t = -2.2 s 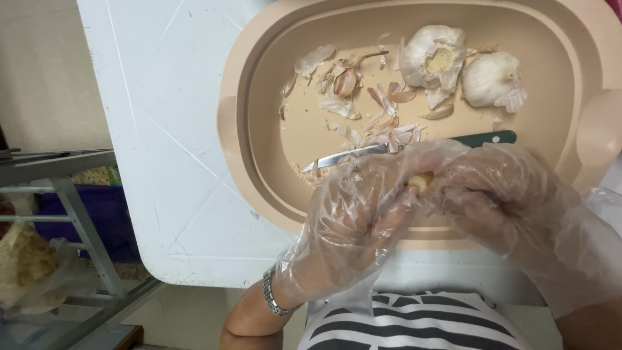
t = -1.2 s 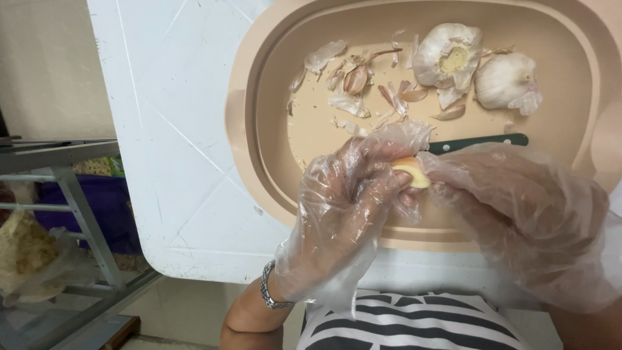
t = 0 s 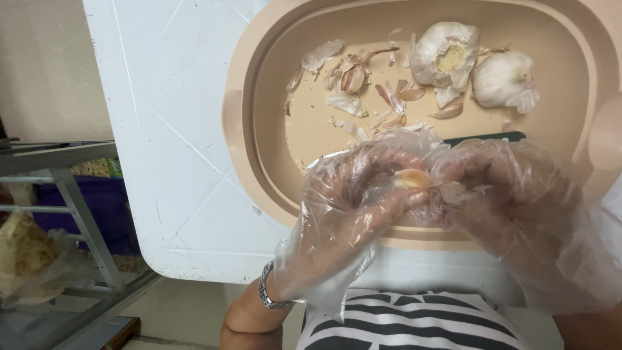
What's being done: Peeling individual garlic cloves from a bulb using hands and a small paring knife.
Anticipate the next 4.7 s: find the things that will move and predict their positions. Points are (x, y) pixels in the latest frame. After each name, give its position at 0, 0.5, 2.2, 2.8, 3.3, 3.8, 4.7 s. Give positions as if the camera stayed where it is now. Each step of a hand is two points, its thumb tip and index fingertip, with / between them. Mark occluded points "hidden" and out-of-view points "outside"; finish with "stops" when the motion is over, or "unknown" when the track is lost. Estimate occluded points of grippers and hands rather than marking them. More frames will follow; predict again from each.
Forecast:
plump garlic clove: (412, 179) (422, 197) (423, 190) (401, 189) (473, 159) hidden hidden
slender garlic clove: (448, 112) (448, 112) (448, 112) (448, 112) (448, 112) (448, 112) (434, 178)
left hand: (423, 195)/(422, 165) (375, 188)/(399, 165) (411, 211)/(396, 179) (398, 197)/(388, 178) (390, 189)/(399, 184) (308, 142)/(301, 164) (406, 202)/(415, 173)
right hand: (449, 190)/(441, 184) (480, 178)/(472, 161) (461, 205)/(451, 190) (465, 174)/(466, 149) (461, 178)/(452, 135) (380, 11)/(398, 33) (428, 202)/(412, 180)

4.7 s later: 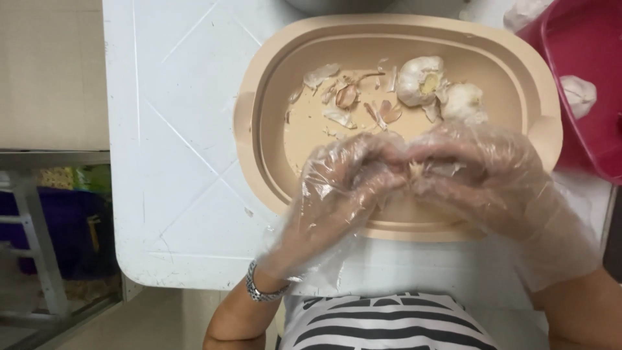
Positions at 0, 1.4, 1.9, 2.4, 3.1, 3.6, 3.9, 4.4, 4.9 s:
green-handled paring knife: (403, 153) (403, 153) (403, 153) (410, 146) (426, 131) (398, 194) (407, 192) (408, 204) (403, 187)
slender garlic clove: (415, 170) (408, 185) (399, 181) (400, 176) (385, 175) (381, 178) (384, 183) (383, 197) (378, 185)
left hand: (397, 176)/(403, 156) (405, 179)/(404, 163) (417, 172)/(409, 154) (406, 179)/(409, 161) (385, 180)/(384, 161) (369, 177)/(369, 156) (376, 184)/(378, 171) (370, 194)/(357, 149) (370, 181)/(379, 177)
right hand: (414, 179)/(402, 159) (428, 189)/(419, 183) (422, 201)/(416, 177) (446, 173)/(410, 152) (523, 179)/(506, 198) (424, 214)/(399, 180) (431, 218)/(403, 169) (427, 228)/(416, 196) (424, 214)/(409, 184)

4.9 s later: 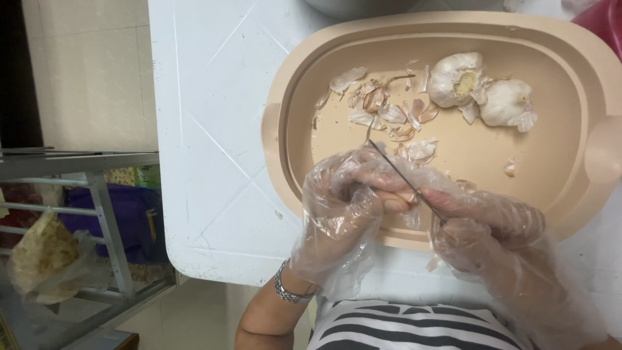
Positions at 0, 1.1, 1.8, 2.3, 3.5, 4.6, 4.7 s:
green-handled paring knife: (428, 202) (415, 137) stops
slender garlic clove: (400, 198) (411, 198) (431, 203) (432, 192) (431, 190) (432, 197) (432, 197)
left hand: (387, 199)/(399, 193) (418, 203)/(406, 191) (431, 198)/(425, 187) (439, 197)/(435, 184) (423, 189)/(422, 180) (428, 213)/(417, 164) (429, 211)/(422, 169)
right hand: (451, 231)/(435, 198) (475, 181)/(458, 161) (457, 200)/(452, 198) (456, 190)/(454, 198) (462, 201)/(453, 186) (529, 224)/(468, 171) (530, 218)/(468, 166)

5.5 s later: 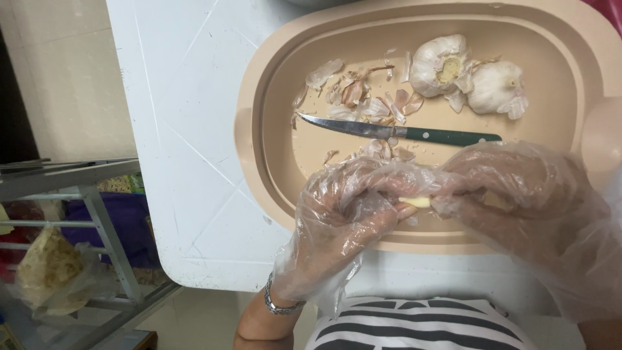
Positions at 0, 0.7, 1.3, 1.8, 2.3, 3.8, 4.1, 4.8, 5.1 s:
slender garlic clove: (416, 201) (420, 204) (391, 190) (417, 199) hidden (381, 185) hidden hidden hidden
left hand: (409, 209)/(410, 187) (401, 205)/(400, 171) (382, 194)/(391, 180) (395, 217)/(419, 206) (415, 213)/(415, 193) (375, 194)/(359, 180) (372, 202)/(373, 179) (370, 158)/(376, 137) (318, 139)/(346, 126)
right hand: (447, 202)/(450, 198) (436, 202)/(434, 209) (448, 177)/(452, 170) (447, 191)/(446, 173) (443, 194)/(457, 173) (446, 175)/(468, 183) (412, 208)/(391, 181) unknown

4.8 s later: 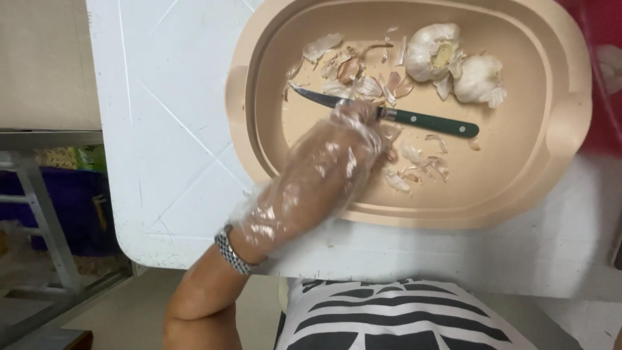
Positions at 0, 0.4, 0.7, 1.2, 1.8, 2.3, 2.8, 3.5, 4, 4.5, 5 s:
small pinkish garlic clove: hidden hidden hidden hidden (419, 173) (425, 173) (416, 172) (410, 159) (415, 168) (417, 170) (411, 181)
left hand: (362, 135)/(370, 114) (303, 121)/(330, 113) (294, 122)/(307, 125) (320, 114)/(328, 117) (411, 191)/(419, 150) (413, 175)/(412, 148) (361, 148)/(388, 139) (414, 168)/(408, 134) (416, 181)/(413, 140) (411, 188)/(401, 132) (347, 149)/(387, 141)

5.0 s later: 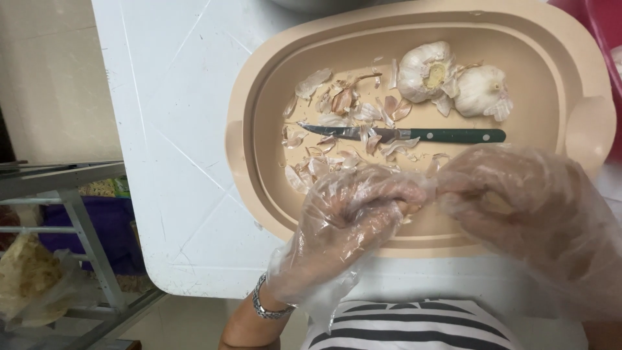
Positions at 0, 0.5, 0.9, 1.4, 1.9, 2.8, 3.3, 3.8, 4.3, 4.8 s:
green-handled paring knife: (403, 133) (403, 133) (403, 133) (403, 133) (403, 133) (392, 135) (446, 137) (434, 208) (424, 214) (430, 214)
small pinkish garlic clove: (410, 206) (415, 206) (416, 211) (414, 204) (397, 185) (362, 189) (378, 204) (401, 186) hidden hidden
left hand: (342, 178)/(380, 169) (400, 212)/(382, 172) (400, 216)/(394, 177) (399, 218)/(381, 166) (395, 212)/(390, 170) (356, 194)/(346, 185) (365, 211)/(354, 183) (368, 217)/(367, 160) (373, 211)/(381, 173) (376, 217)/(374, 185)
right hand: (452, 189)/(448, 185) (446, 197)/(440, 188) (432, 216)/(433, 195) (433, 213)/(428, 197) (441, 186)/(434, 180) (429, 155)/(395, 126) (506, 154)/(444, 143) (444, 228)/(426, 177) (434, 239)/(397, 187) (448, 240)/(432, 211)

